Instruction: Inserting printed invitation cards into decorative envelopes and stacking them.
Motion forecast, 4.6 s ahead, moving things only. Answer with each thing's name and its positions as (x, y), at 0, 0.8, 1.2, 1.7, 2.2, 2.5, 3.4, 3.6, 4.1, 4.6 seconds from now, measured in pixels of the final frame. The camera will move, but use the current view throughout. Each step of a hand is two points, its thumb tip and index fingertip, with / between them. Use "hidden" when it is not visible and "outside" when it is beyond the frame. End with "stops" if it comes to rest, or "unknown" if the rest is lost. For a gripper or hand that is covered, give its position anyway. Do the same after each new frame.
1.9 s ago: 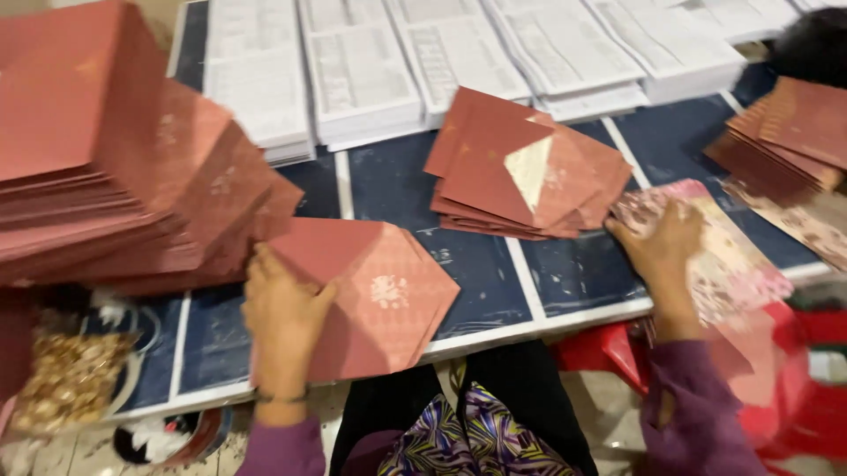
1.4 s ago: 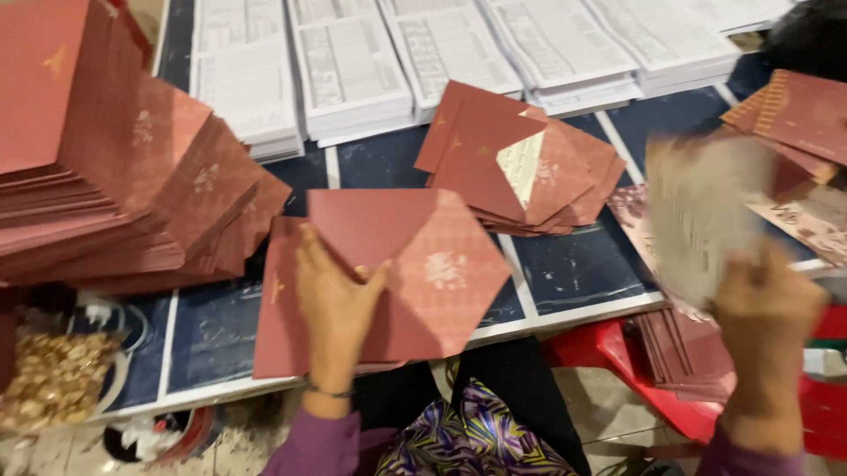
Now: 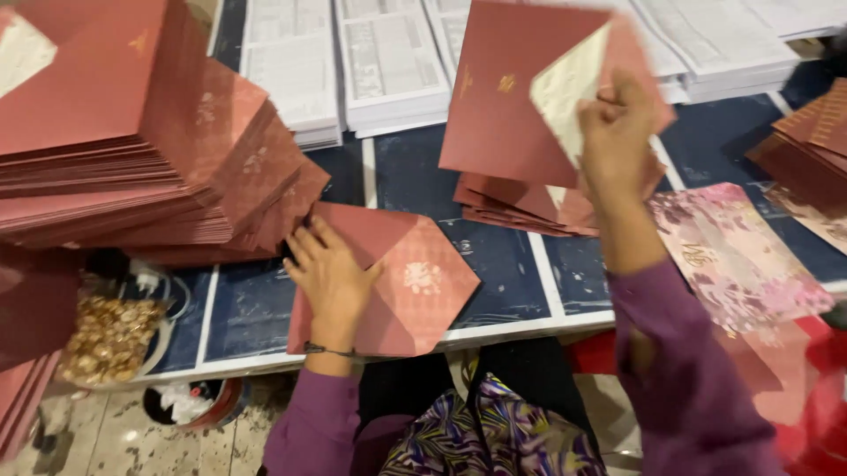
red decorative envelope: (545, 95) (543, 143) (543, 143) (543, 143) (543, 143) hidden hidden hidden hidden hidden
floral invitation card: (569, 93) (545, 149) (545, 149) (545, 149) (545, 149) hidden hidden hidden hidden hidden
red decorative envelope: (377, 280) (437, 254) (460, 240) (449, 249) (500, 269) (552, 132) (512, 138) stops
floral invitation card: (735, 254) (731, 238) (573, 265) (547, 271) (522, 277) (577, 135) (533, 152) stops
red decorative envelope: hidden (347, 264) (347, 264) (347, 264) (347, 264) (347, 264) (372, 278) (374, 266) (429, 243) (433, 253)
floral invitation card: hidden hidden (734, 252) (734, 252) (734, 252) (734, 252) (732, 240) (735, 235) (616, 243) (553, 271)
left hand: (386, 261)/(309, 218) (411, 253)/(332, 211) (441, 246)/(364, 206) (444, 255)/(367, 207) (494, 273)/(419, 219) (392, 254)/(323, 217) (367, 263)/(297, 231) (360, 259)/(284, 227) (427, 242)/(351, 202) (440, 252)/(367, 206)
right hand: (589, 105)/(609, 77) (756, 263)/(753, 273) (621, 296)/(644, 257) (598, 296)/(616, 251) (535, 295)/(550, 262) (583, 153)/(605, 102) (689, 270)/(714, 282) (751, 259)/(752, 254) (668, 285)/(693, 256) (598, 291)/(615, 247)

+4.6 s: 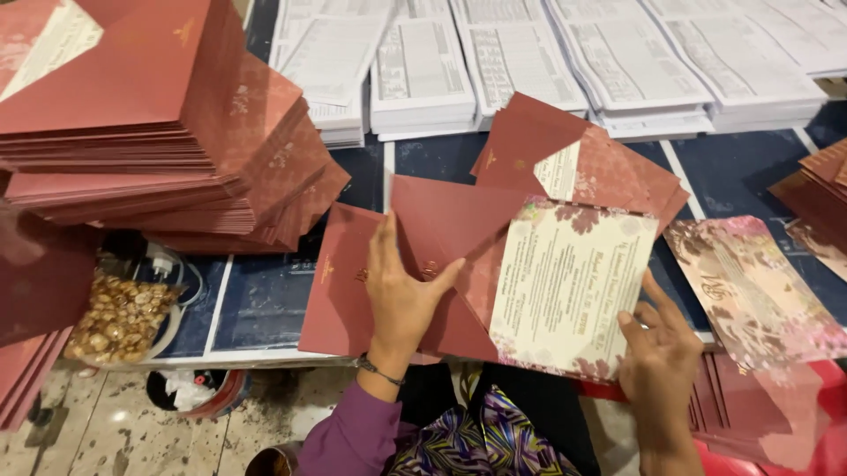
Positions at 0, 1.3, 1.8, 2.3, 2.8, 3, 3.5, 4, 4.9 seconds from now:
red decorative envelope: (463, 264) (560, 163) stops
floral invitation card: (572, 291) (557, 169) stops
red decorative envelope: (339, 282) (339, 282) (393, 289) (474, 258) (476, 261) (469, 262) (464, 275) (464, 278) (468, 294)
floral invitation card: (754, 291) (767, 286) (764, 279) (612, 288) (614, 283) (605, 281) (584, 291) (575, 294) (587, 316)
left hand: (459, 262)/(391, 210) (390, 284)/(323, 232) (364, 274)/(292, 235) (466, 257)/(391, 211) (471, 261)/(397, 215) (468, 261)/(393, 216) (460, 269)/(380, 217) (462, 272)/(384, 217) (422, 260)/(407, 229)
right hand: (618, 314)/(637, 271) (660, 258)/(718, 249) (794, 295)/(787, 299) (649, 325)/(669, 295) (661, 316)/(693, 270) (653, 312)/(684, 264) (632, 311)/(655, 267) (624, 314)/(641, 269) (626, 340)/(659, 323)

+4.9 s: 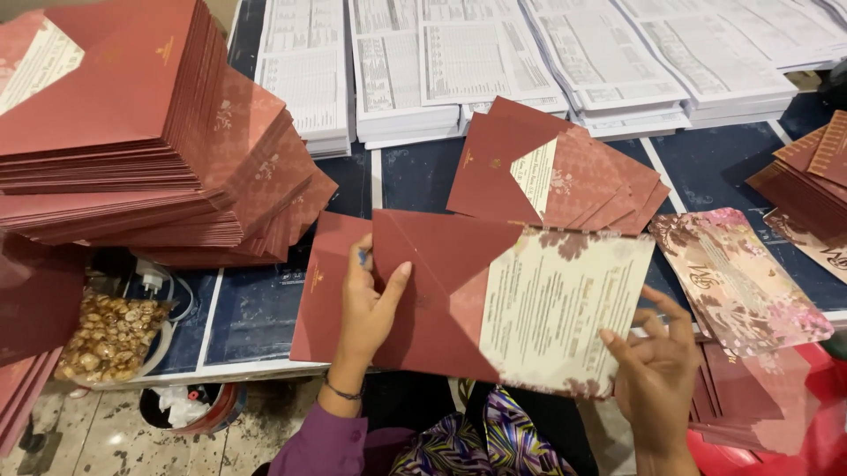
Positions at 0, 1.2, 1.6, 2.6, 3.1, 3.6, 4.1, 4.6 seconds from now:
red decorative envelope: (447, 294) (500, 318) (554, 140) (534, 163) stops
floral invitation card: (565, 311) (522, 316) (577, 141) (543, 171) stops
red decorative envelope: (324, 288) (324, 288) (324, 288) (396, 280) (408, 278) (449, 261) (460, 265) (461, 270)
floral invitation card: (738, 280) (738, 280) (738, 280) (733, 271) (737, 264) (578, 280) (555, 290) (579, 289)
left hand: (405, 264)/(390, 234) (456, 287)/(429, 242) (377, 278)/(310, 226) (364, 273)/(289, 233) (382, 271)/(309, 228) (446, 262)/(369, 221) (470, 274)/(398, 227) (465, 269)/(379, 228)
right hand: (607, 334)/(637, 315) (523, 332)/(551, 293) (569, 156)/(609, 126) (678, 296)/(727, 288) (712, 295)/(711, 305) (633, 324)/(655, 304) (603, 329)/(619, 292) (638, 332)/(662, 291)

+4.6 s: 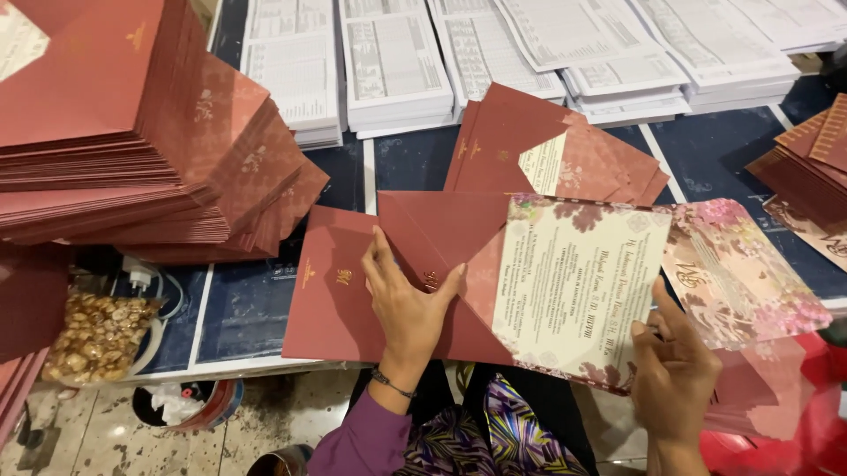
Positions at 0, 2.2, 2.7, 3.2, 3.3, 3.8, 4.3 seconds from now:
red decorative envelope: (457, 274) outside outside outside stops
floral invitation card: (580, 291) hidden hidden (555, 249) (559, 250) (573, 246) (623, 251)
red decorative envelope: (337, 284) (337, 284) (337, 284) (337, 284) (337, 284) (337, 284) (387, 268)
left hand: (462, 268)/(372, 227) outside outside outside/(34, 391) (58, 379)/(109, 385) (364, 274)/(300, 228) (363, 275)/(272, 230)

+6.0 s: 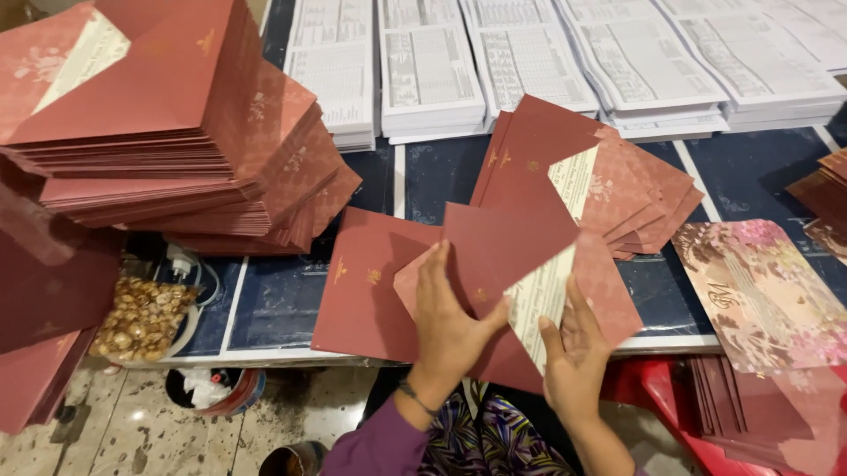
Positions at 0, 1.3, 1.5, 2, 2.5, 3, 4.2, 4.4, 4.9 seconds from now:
floral invitation card: (543, 304) (579, 181) (579, 181) (579, 181) (579, 181) hidden hidden hidden hidden
red decorative envelope: (529, 297) (577, 170) (577, 170) (577, 170) (577, 170) hidden hidden hidden hidden
red decorative envelope: (377, 284) (427, 278) (445, 273) (489, 269) (515, 281) (580, 216) (576, 168) stops
floral invitation card: (757, 294) (765, 290) (765, 283) (608, 301) (587, 307) (593, 224) (577, 179) stops
red decorative envelope: hidden hidden hidden (379, 277) (379, 277) (379, 277) (478, 286) (483, 271) (552, 303)
floral invitation card: hidden hidden hidden (778, 289) (778, 289) (778, 289) (739, 261) (613, 294) (563, 307)
left hand: (508, 297)/(445, 243) (390, 269)/(329, 226) (414, 267)/(354, 226) (474, 270)/(410, 224) (502, 288)/(444, 233) (445, 250)/(391, 231) (468, 274)/(398, 226) (477, 264)/(405, 219) (534, 296)/(471, 242)
right hand: (540, 320)/(570, 281) (672, 318)/(729, 305) (760, 316)/(762, 308) (654, 326)/(649, 349) (627, 322)/(651, 288) (595, 237)/(632, 205) (799, 332)/(773, 362) (663, 334)/(697, 296) (573, 332)/(577, 320)

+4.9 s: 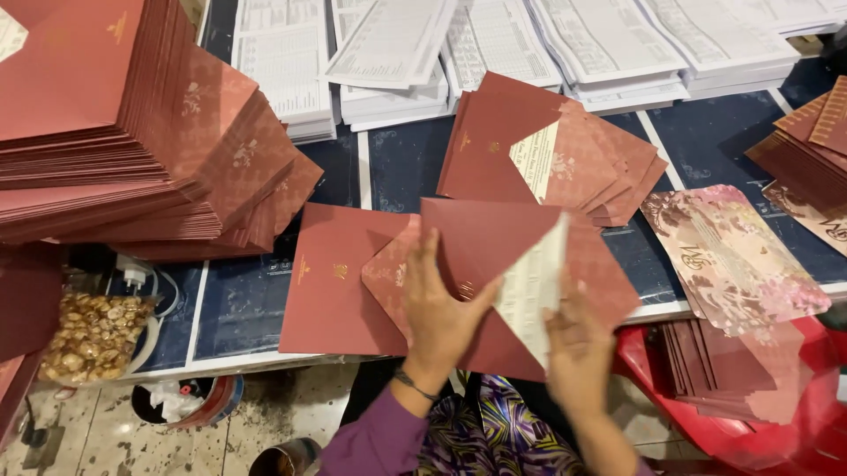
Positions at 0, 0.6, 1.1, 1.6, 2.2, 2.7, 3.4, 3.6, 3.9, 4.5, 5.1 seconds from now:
red decorative envelope: (516, 288) (533, 123) (520, 132) (520, 132) (520, 132) (520, 132) (520, 132) (520, 132) hidden hidden hidden
floral invitation card: (533, 288) (538, 115) (523, 139) (523, 139) (523, 139) (523, 139) (523, 139) (523, 139) hidden hidden hidden
red decorative envelope: (351, 280) (351, 280) (392, 274) (397, 263) (380, 215) (429, 239) (494, 261) (501, 229) (541, 108) (533, 141) (533, 141)
floral invitation card: (735, 255) (735, 255) (731, 250) (731, 253) (736, 249) (601, 233) (514, 266) (524, 232) (579, 101) (543, 138) (543, 138)
red decorative envelope: hidden hidden hidden (437, 344) (447, 324) (447, 324) (447, 324) (447, 324) (462, 284) (486, 300) (482, 287)
floral invitation card: hidden hidden hidden hidden hidden (719, 253) (719, 253) (719, 253) (719, 253) (736, 250) (695, 265)
left hand: (502, 281)/(433, 231) (378, 266)/(306, 224) (348, 264)/(273, 231) (342, 264)/(272, 230) (344, 211)/(278, 197) (429, 233)/(356, 194) (489, 265)/(424, 214) (396, 227)/(367, 199) (464, 266)/(406, 222) (478, 290)/(425, 229) (463, 281)/(387, 230)
right hand: (544, 313)/(547, 301) (579, 120)/(600, 148) (681, 275)/(708, 289) (675, 257)/(745, 242) (734, 268)/(721, 269) (650, 278)/(680, 235) (522, 279)/(543, 237) (547, 245)/(558, 219) (583, 112)/(609, 71) (651, 254)/(702, 255) (765, 310)/(803, 284)

